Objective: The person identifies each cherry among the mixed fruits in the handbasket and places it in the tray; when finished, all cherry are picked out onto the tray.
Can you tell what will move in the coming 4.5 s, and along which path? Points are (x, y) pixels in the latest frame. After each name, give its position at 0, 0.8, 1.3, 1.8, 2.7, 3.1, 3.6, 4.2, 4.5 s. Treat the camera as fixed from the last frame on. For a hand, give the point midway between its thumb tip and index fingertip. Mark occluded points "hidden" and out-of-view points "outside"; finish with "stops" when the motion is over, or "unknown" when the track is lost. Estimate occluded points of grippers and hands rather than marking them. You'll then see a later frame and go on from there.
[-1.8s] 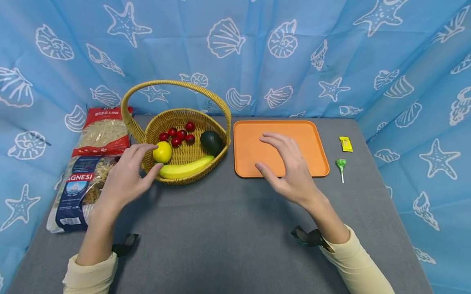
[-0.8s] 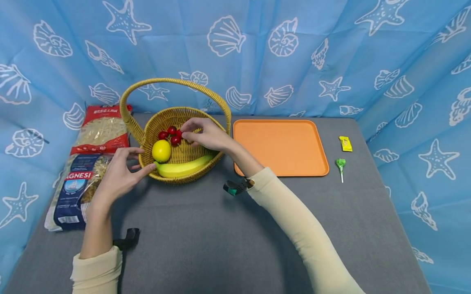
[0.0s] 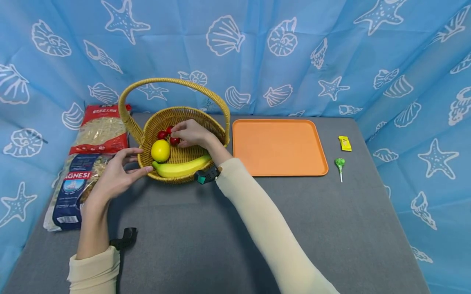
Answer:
red cherry: (174, 140) (173, 137) (184, 137) (227, 148) (248, 125) (246, 126) (245, 124) (242, 127) (242, 128)
right hand: (176, 134) (175, 139) (185, 138) (229, 149) (252, 125) (249, 125) stops

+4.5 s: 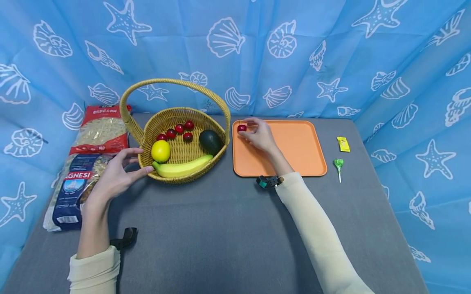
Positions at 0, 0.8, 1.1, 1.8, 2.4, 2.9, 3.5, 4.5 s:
red cherry: (188, 137) (188, 137) (188, 137) hidden hidden (178, 145) (176, 145) (231, 149)
right hand: (245, 127) (237, 132) (213, 138) (182, 133) (178, 136) (180, 147) (176, 148) (234, 150)

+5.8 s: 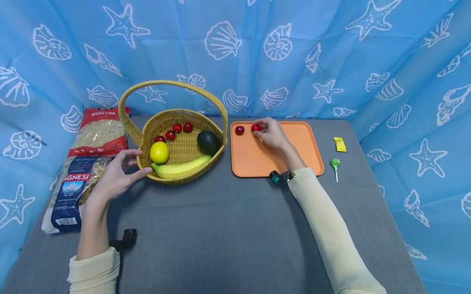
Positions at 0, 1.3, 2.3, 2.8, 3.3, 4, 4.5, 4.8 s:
red cherry: (171, 136) (171, 136) hidden hidden (170, 140) (170, 133) (206, 151) (238, 148)
right hand: (258, 128) (238, 139) (170, 132) (169, 135) (172, 142) (172, 136) (209, 153) (240, 151)

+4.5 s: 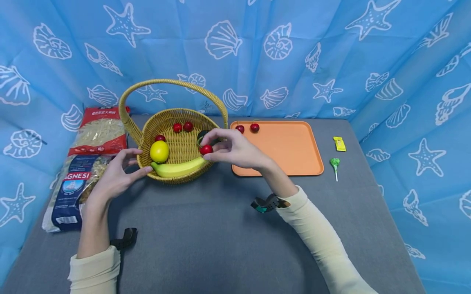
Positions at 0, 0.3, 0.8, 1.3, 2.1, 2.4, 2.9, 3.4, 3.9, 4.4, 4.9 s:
red cherry: (206, 150) (238, 147) (271, 132) (270, 128) stops
red cherry: (177, 127) (177, 127) (177, 127) (177, 127) (177, 127) (177, 127) (177, 127) (177, 127) (177, 127) (173, 128) (167, 130)
right hand: (209, 152) (240, 150) (272, 134) (271, 127) (273, 126) (269, 126) (244, 134) (200, 141) (178, 127) (177, 132) (180, 131)

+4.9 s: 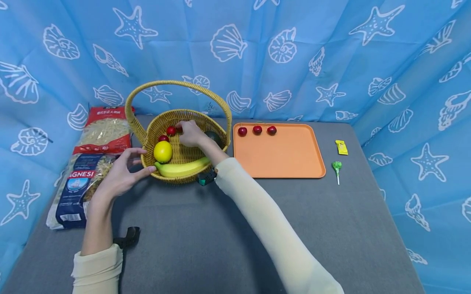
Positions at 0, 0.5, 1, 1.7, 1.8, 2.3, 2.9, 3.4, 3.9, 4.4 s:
red cherry: (171, 131) (170, 135) (171, 135) (174, 143) (175, 144) (177, 141) (214, 151) (253, 142) (248, 146) (242, 150)
right hand: (183, 132) (180, 133) (179, 133) (176, 144) (176, 146) (179, 143) (218, 150) (253, 143) (251, 145) (246, 150)

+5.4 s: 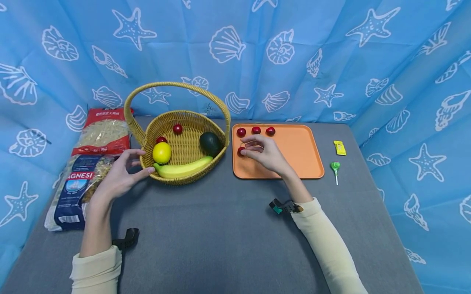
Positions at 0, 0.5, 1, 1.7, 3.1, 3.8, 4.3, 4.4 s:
red cherry: (161, 140) (161, 140) (161, 140) (161, 140) (161, 139) (180, 132) (221, 152) (233, 150)
right hand: (246, 147) (224, 145) (187, 146) (169, 133) (160, 138) (182, 132) (224, 152) (235, 151)

